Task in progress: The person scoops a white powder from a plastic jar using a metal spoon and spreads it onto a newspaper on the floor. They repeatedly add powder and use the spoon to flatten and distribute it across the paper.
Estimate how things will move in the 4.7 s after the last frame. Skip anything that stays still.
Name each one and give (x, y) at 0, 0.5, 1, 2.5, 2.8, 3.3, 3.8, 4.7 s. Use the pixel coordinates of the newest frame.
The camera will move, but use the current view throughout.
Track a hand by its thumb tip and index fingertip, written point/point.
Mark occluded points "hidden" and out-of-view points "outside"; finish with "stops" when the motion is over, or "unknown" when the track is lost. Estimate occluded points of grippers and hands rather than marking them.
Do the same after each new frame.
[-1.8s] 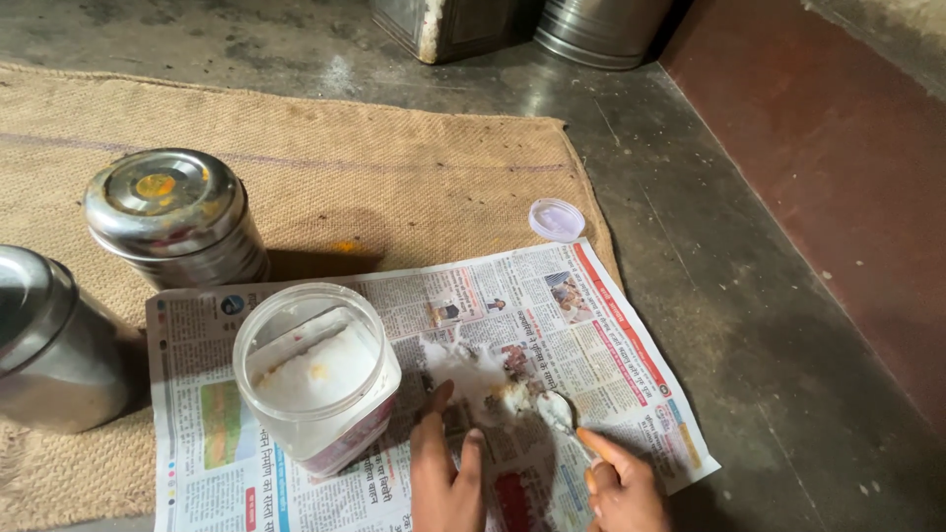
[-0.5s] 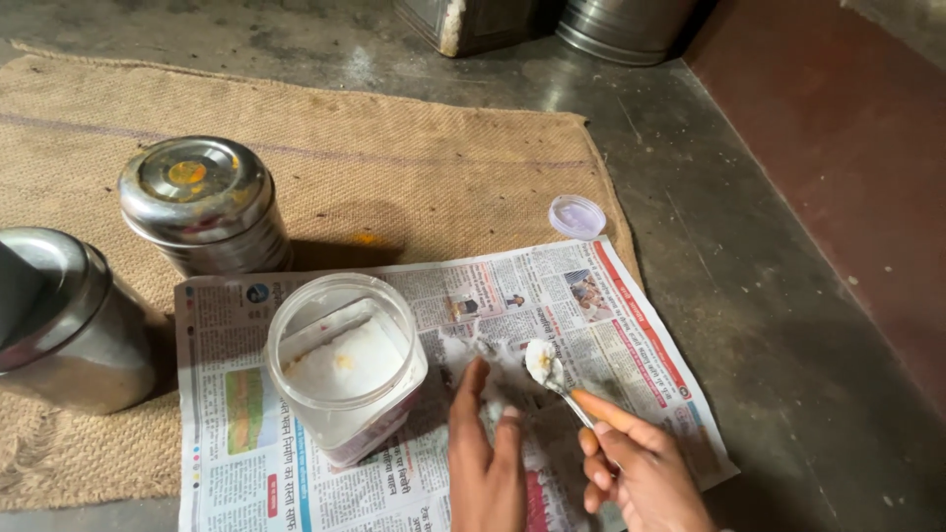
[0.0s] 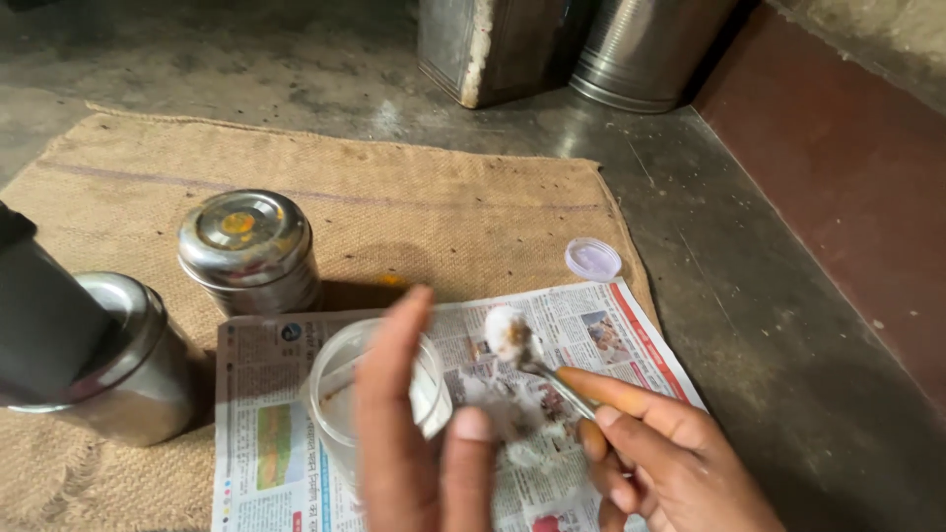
metal spoon: (556, 381) (441, 384) (587, 368) (542, 444) (542, 443) (588, 439) (565, 387) (429, 403)
left hand: (469, 415)/(410, 315) (327, 350)/(223, 256) (513, 440)/(475, 343) (504, 443)/(470, 396) (513, 434)/(489, 403) (559, 457)/(525, 382) (433, 382)/(431, 292) (348, 341)/(366, 299)
right hand: (605, 422)/(574, 389) (514, 436)/(474, 392) (632, 408)/(603, 375) (558, 479)/(542, 441) (572, 474)/(553, 441) (632, 474)/(599, 439) (620, 426)/(575, 381) (499, 458)/(458, 410)

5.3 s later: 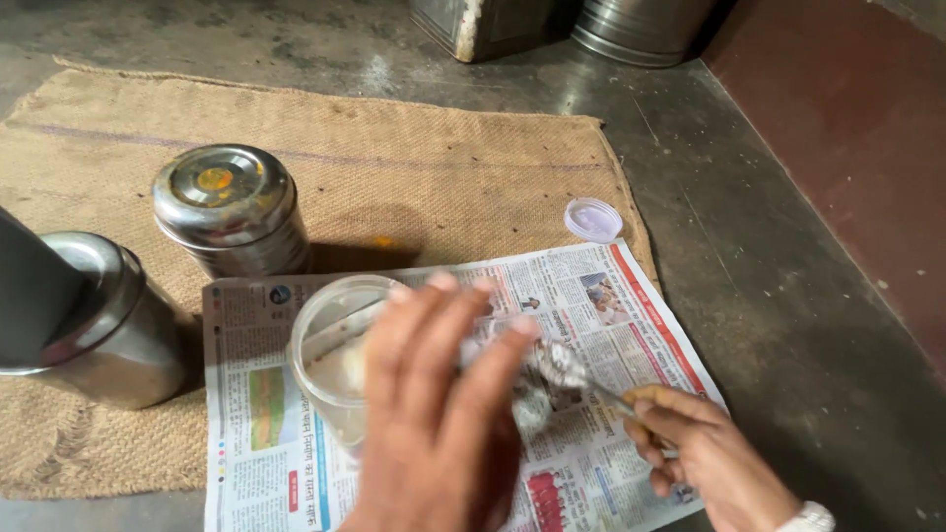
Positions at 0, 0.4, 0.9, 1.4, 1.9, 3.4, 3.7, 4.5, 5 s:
metal spoon: (599, 389) (601, 439) (592, 426) (558, 403) (550, 378) (426, 331) (448, 355) (631, 303) (864, 385)
left hand: (493, 395)/(521, 317) (502, 424)/(500, 371) (488, 408)/(483, 348) (493, 406)/(465, 353) (493, 394)/(500, 381) (506, 369)/(490, 338) (505, 374)/(492, 336) (497, 403)/(473, 343) unknown
right hand: (643, 408)/(628, 417) (638, 430)/(633, 434) (617, 403)/(611, 412) (579, 380)/(574, 391) (571, 368)/(566, 374) (518, 360)/(475, 321) (522, 384)/(476, 342) (719, 329)/(675, 325) outside/(912, 415)

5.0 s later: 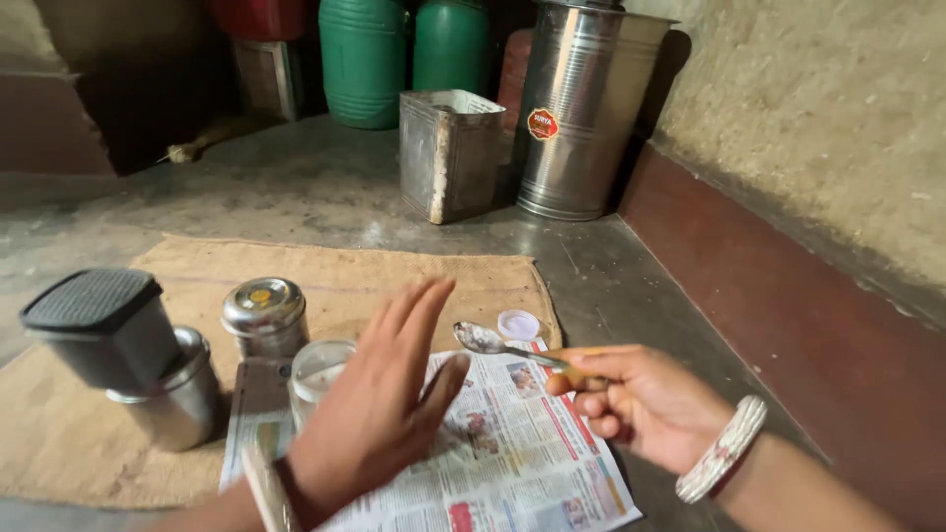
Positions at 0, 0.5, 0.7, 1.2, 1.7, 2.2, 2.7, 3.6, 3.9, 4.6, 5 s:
metal spoon: (520, 352) (617, 348) (652, 353) (666, 399) (569, 370) (531, 389) (497, 397) (499, 392) (481, 386) (472, 404) (471, 431)
left hand: (463, 355)/(442, 278) (554, 352)/(551, 218) (580, 369)/(580, 230) (582, 348)/(583, 290) (553, 352)/(560, 316) (499, 388)/(501, 343) (479, 404)/(477, 363) (449, 467)/(420, 419) (448, 453)/(414, 415) (446, 439)/(415, 406) (441, 435)/(415, 403)
right hand: (578, 360)/(552, 369) (710, 330)/(662, 332) (754, 326)/(704, 329) (731, 364)/(705, 376) (602, 348)/(590, 367) (549, 376)/(536, 391) (521, 393)/(507, 401) (517, 393)/(506, 390) (497, 391)/(480, 379) (493, 409)/(470, 397) (491, 430)/(474, 428)

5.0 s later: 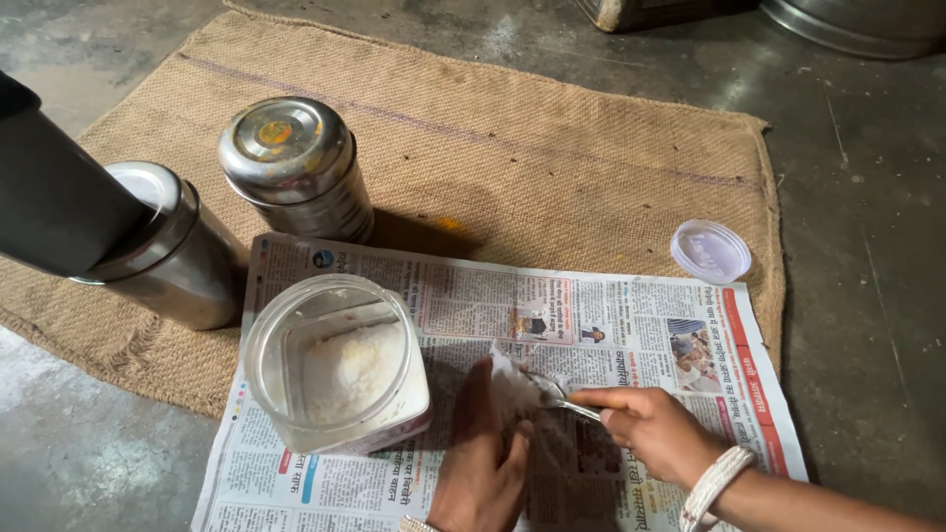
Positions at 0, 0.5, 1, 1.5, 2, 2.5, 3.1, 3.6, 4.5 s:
metal spoon: (569, 405) (609, 411) (601, 370) (478, 357) (398, 350) (565, 316) (528, 316) (542, 347) (595, 349)
left hand: (520, 427)/(491, 359) (559, 446)/(511, 363) (548, 508)/(472, 365) (332, 448)/(194, 343) (394, 428)/(233, 324) (520, 527)/(499, 475) (508, 454)/(508, 425) (499, 459)/(499, 422) (527, 470)/(517, 412)
right hand: (602, 419)/(575, 401) (652, 429)/(624, 408) (688, 413)/(638, 373) (559, 384)/(510, 355) (488, 337)/(437, 317) (610, 315)/(600, 314) (569, 312)/(540, 307) (580, 339)/(552, 341) (641, 346)/(612, 342)

